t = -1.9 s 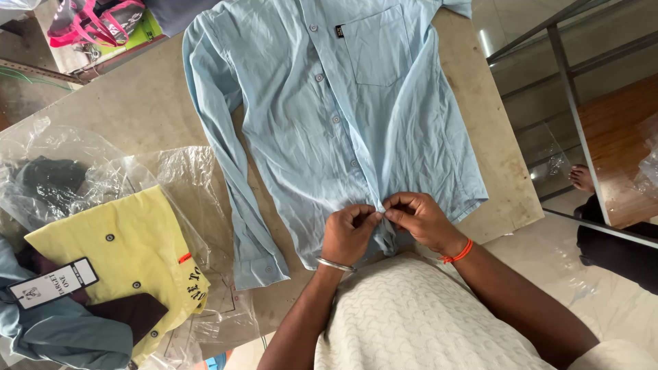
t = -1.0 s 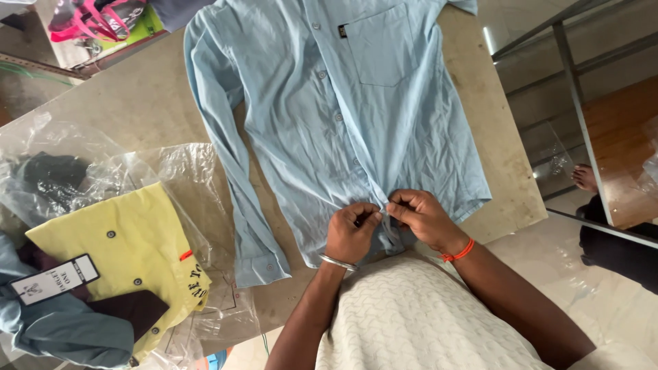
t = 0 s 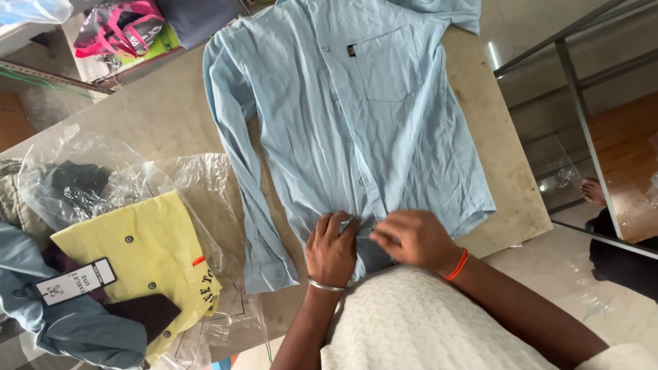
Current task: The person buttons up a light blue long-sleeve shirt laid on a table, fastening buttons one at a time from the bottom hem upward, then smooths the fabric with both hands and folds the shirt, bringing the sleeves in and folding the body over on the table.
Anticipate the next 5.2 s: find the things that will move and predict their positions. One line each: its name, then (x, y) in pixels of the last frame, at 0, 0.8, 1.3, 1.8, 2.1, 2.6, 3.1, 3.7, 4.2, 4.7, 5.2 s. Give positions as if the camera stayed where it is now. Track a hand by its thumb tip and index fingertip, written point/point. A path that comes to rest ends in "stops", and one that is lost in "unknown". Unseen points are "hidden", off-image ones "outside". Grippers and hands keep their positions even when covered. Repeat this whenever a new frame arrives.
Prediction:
light blue long-sleeve shirt: (352, 128) (343, 116) (342, 117) (338, 113) (338, 112) (338, 111) (340, 112) (339, 110) (339, 111) (342, 127) (343, 138)
left hand: (352, 233)/(358, 220) (335, 152)/(337, 140) (355, 137)/(354, 140) (330, 132)/(328, 131) (339, 140)/(338, 134) (338, 139)/(335, 140) (341, 136)/(341, 140) (341, 136)/(341, 140) (344, 141)/(348, 143) (348, 162)/(351, 165) (345, 165)/(349, 171)
right hand: (374, 240)/(381, 233) (354, 133)/(358, 131) (366, 141)/(365, 143) (377, 128)/(379, 133) (356, 133)/(359, 131) (355, 134)/(358, 133) (353, 136)/(355, 134) (349, 142)/(350, 135) (349, 146)/(350, 138) (354, 169)/(356, 161) (357, 178)/(357, 170)

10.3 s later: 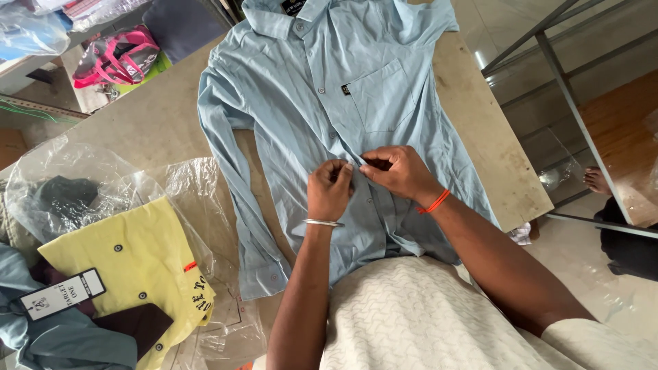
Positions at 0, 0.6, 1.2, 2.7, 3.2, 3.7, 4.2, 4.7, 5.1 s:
light blue long-sleeve shirt: (343, 135) (345, 137) (346, 137) (346, 137) (344, 136) (343, 135) (337, 138) (339, 148) (328, 124)
left hand: (349, 164)/(352, 171) (357, 167)/(355, 168) (356, 164)/(358, 170) (358, 165)/(360, 173) (358, 160)/(359, 172) (357, 162)/(354, 164) (314, 186)/(285, 159) (290, 162)/(261, 135) (278, 107)/(245, 79)
right hand: (364, 169)/(363, 159) (366, 166)/(367, 160) (368, 169)/(367, 161) (367, 167)/(366, 160) (366, 166)/(363, 158) (370, 161)/(368, 155) (393, 149)/(399, 110) (387, 120)/(391, 92) (356, 78)/(363, 38)

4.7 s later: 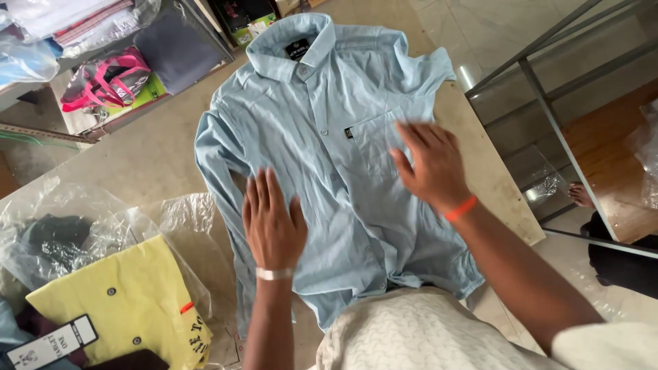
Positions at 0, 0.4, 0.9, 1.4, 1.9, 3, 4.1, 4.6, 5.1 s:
light blue long-sleeve shirt: (344, 180) (332, 154) (333, 152) (342, 155) (353, 176) (345, 173) (353, 173) stops
left hand: (296, 197)/(267, 169) (281, 138)/(248, 109) (292, 158)/(261, 128) (345, 221)/(317, 192) (361, 253)/(327, 226) (344, 177)/(341, 167) (346, 168)/(345, 168) stops
right hand: (393, 153)/(397, 125) (360, 109)/(368, 70) (364, 111)/(372, 64) (358, 214)/(357, 175) (372, 238)/(372, 198) (357, 165)/(360, 169) (357, 168)/(360, 175) (359, 167)/(362, 170) (360, 162)/(365, 164)

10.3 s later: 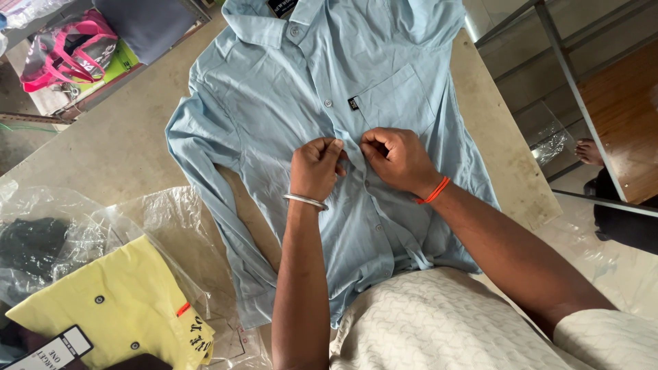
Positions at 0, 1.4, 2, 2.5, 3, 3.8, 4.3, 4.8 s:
light blue long-sleeve shirt: (352, 152) (361, 153) (366, 160) stops
left hand: (340, 138)/(346, 146) (366, 227)/(362, 205) (397, 229)/(393, 230) (391, 223)/(392, 226) (388, 212)/(382, 210) (387, 213)/(384, 214) (384, 217)/(382, 214) (376, 216)/(374, 208)
right hand: (365, 147)/(363, 145) (414, 252)/(422, 215) (424, 281)/(411, 269) (423, 292)/(409, 289) (423, 291)/(407, 288) (395, 246)/(401, 223) (393, 226)/(390, 209) (396, 215)/(399, 211)

